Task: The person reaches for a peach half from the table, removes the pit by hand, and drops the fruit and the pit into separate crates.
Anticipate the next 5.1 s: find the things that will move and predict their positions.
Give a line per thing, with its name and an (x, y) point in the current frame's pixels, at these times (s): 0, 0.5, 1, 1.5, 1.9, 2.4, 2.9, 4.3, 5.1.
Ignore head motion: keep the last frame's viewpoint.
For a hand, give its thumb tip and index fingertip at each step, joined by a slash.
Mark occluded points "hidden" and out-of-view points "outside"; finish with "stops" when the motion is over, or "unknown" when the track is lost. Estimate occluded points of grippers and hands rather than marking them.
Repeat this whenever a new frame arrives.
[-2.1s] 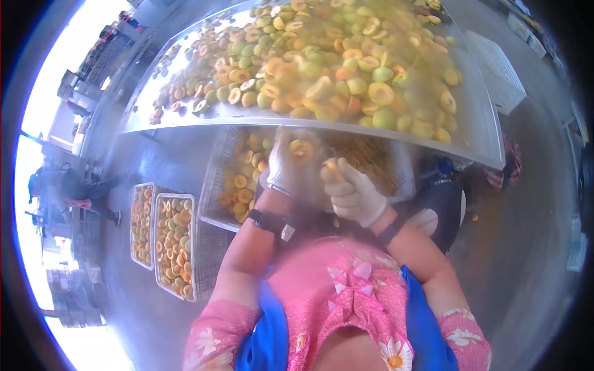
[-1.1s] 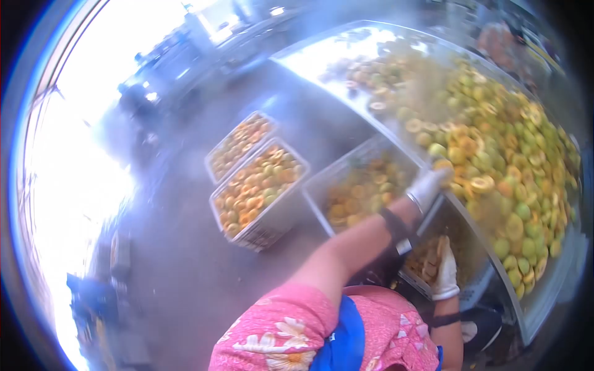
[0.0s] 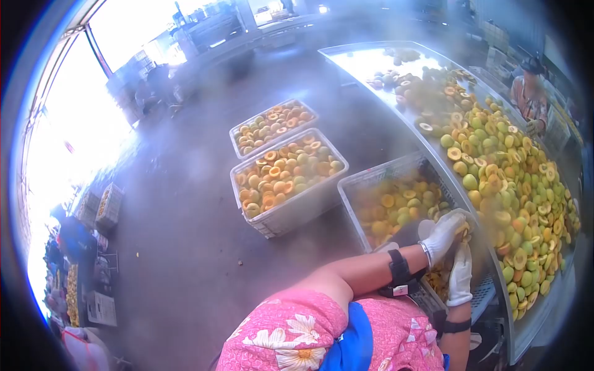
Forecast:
wooden-handled pitting tool: hidden hidden hidden hidden hidden hidden (460, 275) (482, 263) (485, 252)
yellow peach half: (461, 229) (468, 216) (460, 211) (461, 216) (467, 223) (470, 246) (476, 264) hidden hidden
left hand: (463, 216)/(471, 220) (464, 203)/(469, 214) (459, 203)/(465, 216) (460, 205)/(466, 214) (468, 206)/(472, 221) (483, 229)/(471, 252) (493, 256)/(481, 269) (482, 204)/(480, 194) (483, 234)/(493, 228)
right hand: (461, 245)/(460, 236) (465, 239)/(456, 229) (459, 240)/(451, 226) (462, 244)/(449, 228) (464, 246)/(451, 234) (461, 266)/(446, 265) (471, 268)/(455, 280) (488, 263)/(475, 265) (485, 255)/(479, 252)

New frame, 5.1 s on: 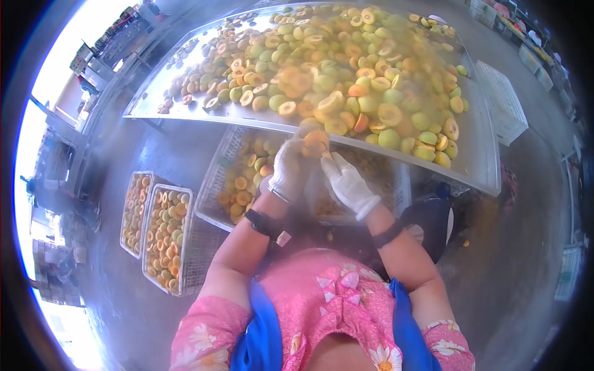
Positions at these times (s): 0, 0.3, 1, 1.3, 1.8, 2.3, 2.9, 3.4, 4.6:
wooden-handled pitting tool: (326, 156) (326, 158) (324, 181) (330, 175) (330, 168) (330, 156) (336, 159) hidden hidden
orange peach half: (315, 143) (317, 146) (324, 158) (277, 145) hidden hidden hidden hidden hidden
yellow-orange peach half: (288, 109) (288, 109) (288, 109) (288, 109) (293, 111) (298, 114) (328, 151) (330, 152) (324, 156)
peach pit: (316, 145) (318, 149) (324, 159) (326, 163) hidden hidden hidden hidden hidden
left hand: (305, 144)/(316, 127) (306, 137)/(322, 130) (310, 131)/(331, 145) (260, 125)/(280, 127) (295, 106)/(284, 90) (295, 107)/(296, 103) (316, 135)/(326, 134) (318, 138)/(329, 139) (310, 134)/(326, 144)
right hand: (323, 160)/(323, 159) (323, 160)/(325, 157) (329, 172)/(322, 194) (339, 169)/(325, 186) (335, 161)/(322, 176) (332, 160)/(324, 171) (333, 163)/(336, 155) (328, 167)/(325, 163) (324, 171)/(316, 171)

